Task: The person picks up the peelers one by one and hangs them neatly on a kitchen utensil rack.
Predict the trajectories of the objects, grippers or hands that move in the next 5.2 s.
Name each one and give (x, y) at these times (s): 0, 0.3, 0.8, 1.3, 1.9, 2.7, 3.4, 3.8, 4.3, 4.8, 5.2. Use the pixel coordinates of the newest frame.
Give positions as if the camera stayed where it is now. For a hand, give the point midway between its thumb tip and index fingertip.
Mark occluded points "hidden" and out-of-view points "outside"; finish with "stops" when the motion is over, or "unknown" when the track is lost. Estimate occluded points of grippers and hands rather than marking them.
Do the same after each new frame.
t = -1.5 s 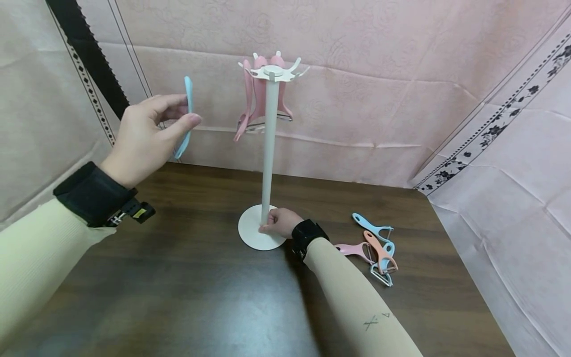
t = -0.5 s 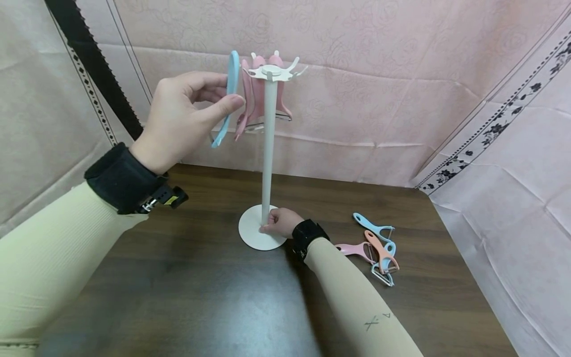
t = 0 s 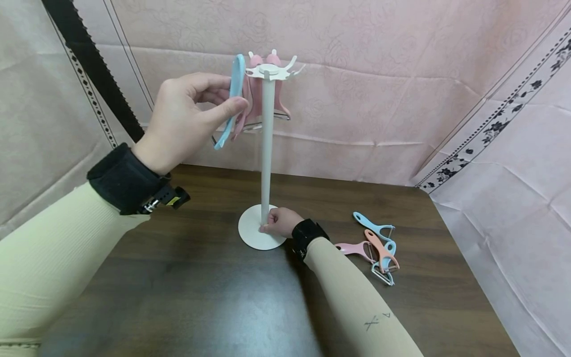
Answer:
left hand: (240, 95) (241, 98) (244, 103) (247, 107) (243, 108) (213, 132) (238, 191) (258, 210) (264, 227) (269, 222) (269, 222)
right hand: (264, 228) (265, 228) (265, 228) (265, 229) (265, 229) (264, 229) (299, 223) (333, 227) (358, 237) (354, 252) (357, 252)

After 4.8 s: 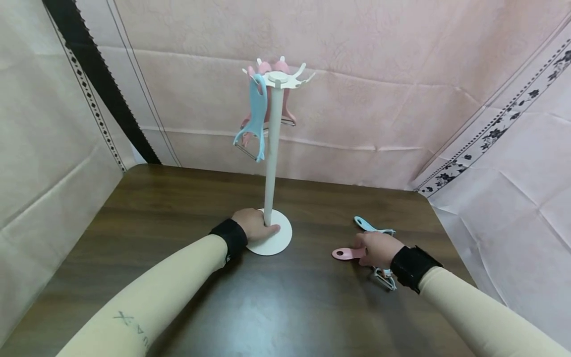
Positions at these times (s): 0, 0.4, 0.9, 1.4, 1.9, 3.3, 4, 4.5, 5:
pink peeler: (354, 254) (354, 255) (347, 252) (346, 250) (348, 250) (342, 162) (329, 104) (320, 89) (320, 87)
right hand: (356, 256) (359, 257) (352, 256) (350, 253) (349, 253) (342, 164) (331, 113) (322, 100) (320, 96)

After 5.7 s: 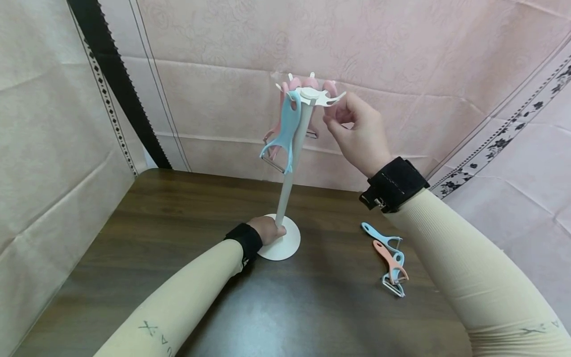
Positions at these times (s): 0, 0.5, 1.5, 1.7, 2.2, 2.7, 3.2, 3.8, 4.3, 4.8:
pink peeler: (330, 110) (326, 110) (308, 113) stops
light blue peeler: (382, 238) (382, 238) (382, 238) (382, 238) (382, 238) (382, 238) (373, 234) (372, 232) (371, 230) (370, 227)
right hand: (328, 116) (324, 120) (332, 132) (339, 153) (365, 216) (373, 232) (374, 237) (376, 236) stops

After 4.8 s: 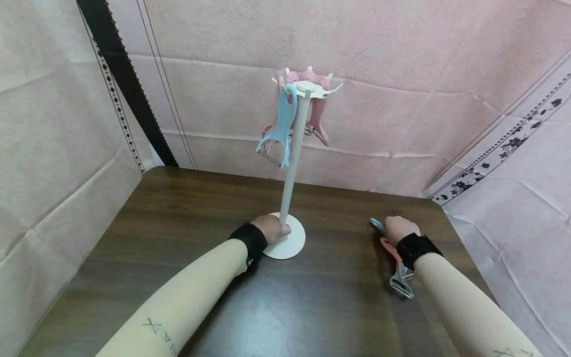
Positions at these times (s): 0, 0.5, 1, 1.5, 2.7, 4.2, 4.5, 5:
light blue peeler: (383, 229) (377, 208) (364, 170) (365, 134) (342, 104) (332, 117) (334, 119) (331, 127)
right hand: (387, 233) (378, 213) (364, 172) (364, 140) (340, 115) (327, 131) (331, 133) (360, 179)

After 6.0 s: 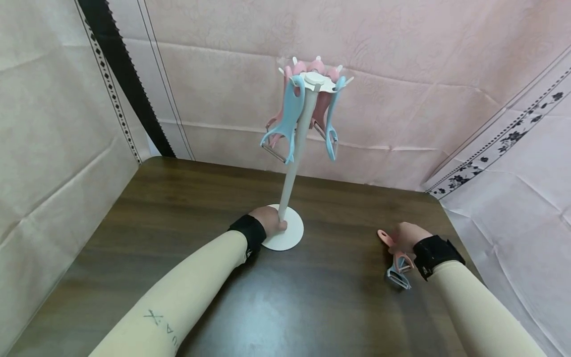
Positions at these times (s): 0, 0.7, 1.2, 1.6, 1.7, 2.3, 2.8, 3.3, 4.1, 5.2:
orange peeler: (395, 250) (395, 250) (395, 246) (400, 239) (403, 232) (396, 163) (378, 141) (350, 133) (327, 125) (321, 129)
right hand: (392, 249) (394, 253) (392, 247) (399, 238) (399, 231) (398, 162) (381, 142) (355, 132) (331, 123) (326, 127)

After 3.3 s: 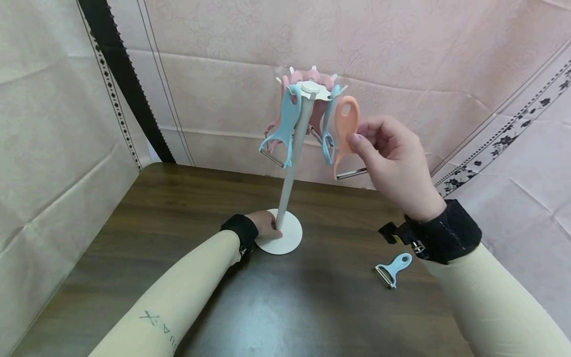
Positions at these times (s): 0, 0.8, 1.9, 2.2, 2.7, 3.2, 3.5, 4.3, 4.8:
orange peeler: (345, 138) (324, 131) (318, 134) (313, 134) stops
right hand: (349, 137) (327, 129) (322, 132) (320, 137) (328, 138) (367, 202) (383, 239) (395, 266) (393, 270)

